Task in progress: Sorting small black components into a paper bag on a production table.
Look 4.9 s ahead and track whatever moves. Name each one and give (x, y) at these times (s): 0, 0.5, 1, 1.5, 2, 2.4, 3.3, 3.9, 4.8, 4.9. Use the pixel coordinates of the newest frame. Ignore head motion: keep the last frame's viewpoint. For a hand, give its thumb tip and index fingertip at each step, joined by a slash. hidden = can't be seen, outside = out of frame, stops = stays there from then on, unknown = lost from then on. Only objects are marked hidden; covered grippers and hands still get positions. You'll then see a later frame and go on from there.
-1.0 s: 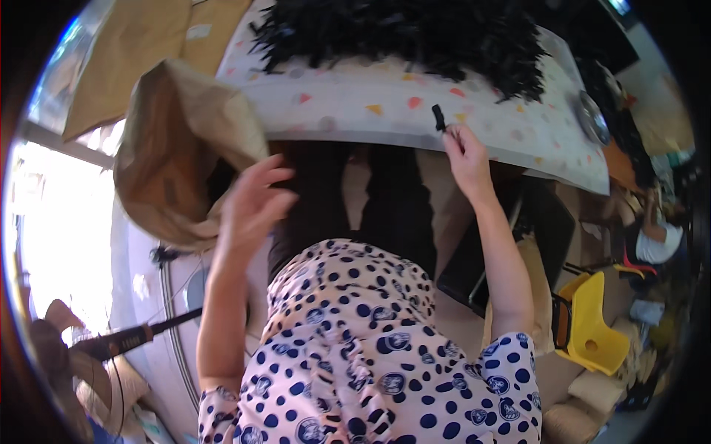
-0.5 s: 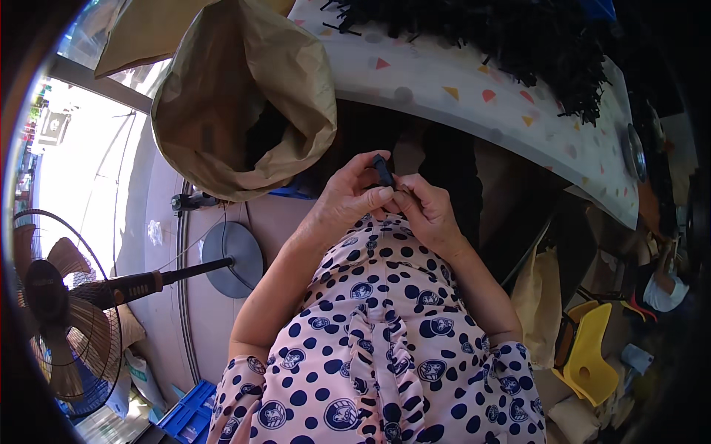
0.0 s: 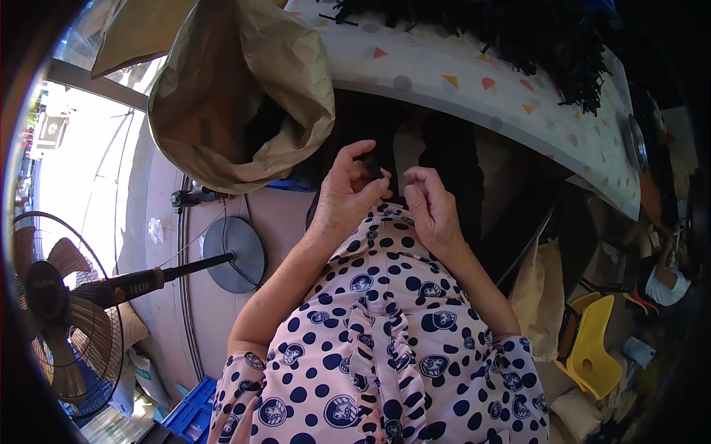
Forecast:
small black plastic component: (372, 168) (383, 183) (385, 180) (386, 180) (390, 186) (392, 171) hidden hidden hidden hidden
small metal blade tool: hidden (393, 184) (396, 176) (423, 168) (415, 172) (396, 176) (484, 99) (516, 72) hidden hidden
left hand: (383, 182)/(374, 152) (391, 196)/(386, 176) (386, 188)/(387, 170) (380, 178)/(391, 154) (392, 199)/(405, 173) (386, 181)/(391, 158) (312, 142)/(315, 119) (235, 128)/(228, 110) (402, 133)/(395, 107) (401, 146)/(393, 117)
right hand: (410, 187)/(406, 178) (400, 191)/(395, 189) (398, 183)/(393, 180) (405, 176)/(399, 172) (400, 182)/(396, 178) (403, 177)/(385, 167) (428, 138)/(427, 128) (516, 76)/(519, 74) (414, 151)/(418, 148) (412, 163)/(413, 161)

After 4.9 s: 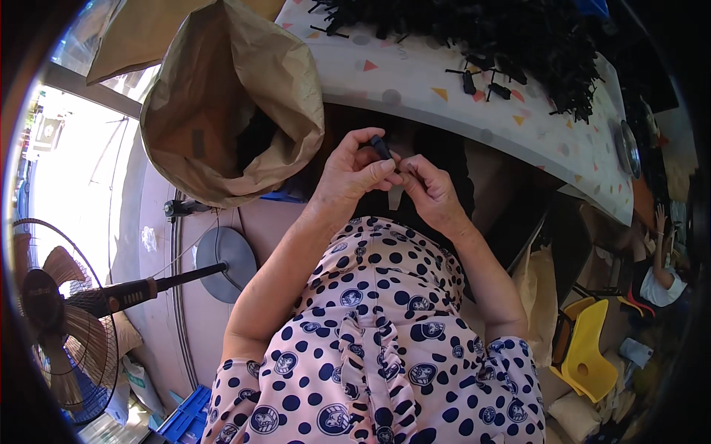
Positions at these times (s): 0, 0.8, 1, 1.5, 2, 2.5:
small black plastic component: (380, 148) (377, 186) (374, 188) (367, 171) (395, 195) (399, 201)
small metal blade tool: hidden (386, 189) (384, 189) (405, 175) (416, 174) (418, 179)
left hand: (389, 162)/(382, 132) (377, 197)/(376, 176) (377, 199)/(376, 178) (372, 176)/(370, 154) (391, 195)/(406, 174) (394, 197)/(403, 183)
right hand: (401, 178)/(402, 176) (393, 195)/(388, 194) (389, 195)/(384, 196) (401, 178)/(392, 180) (413, 188)/(404, 171) (408, 194)/(397, 178)

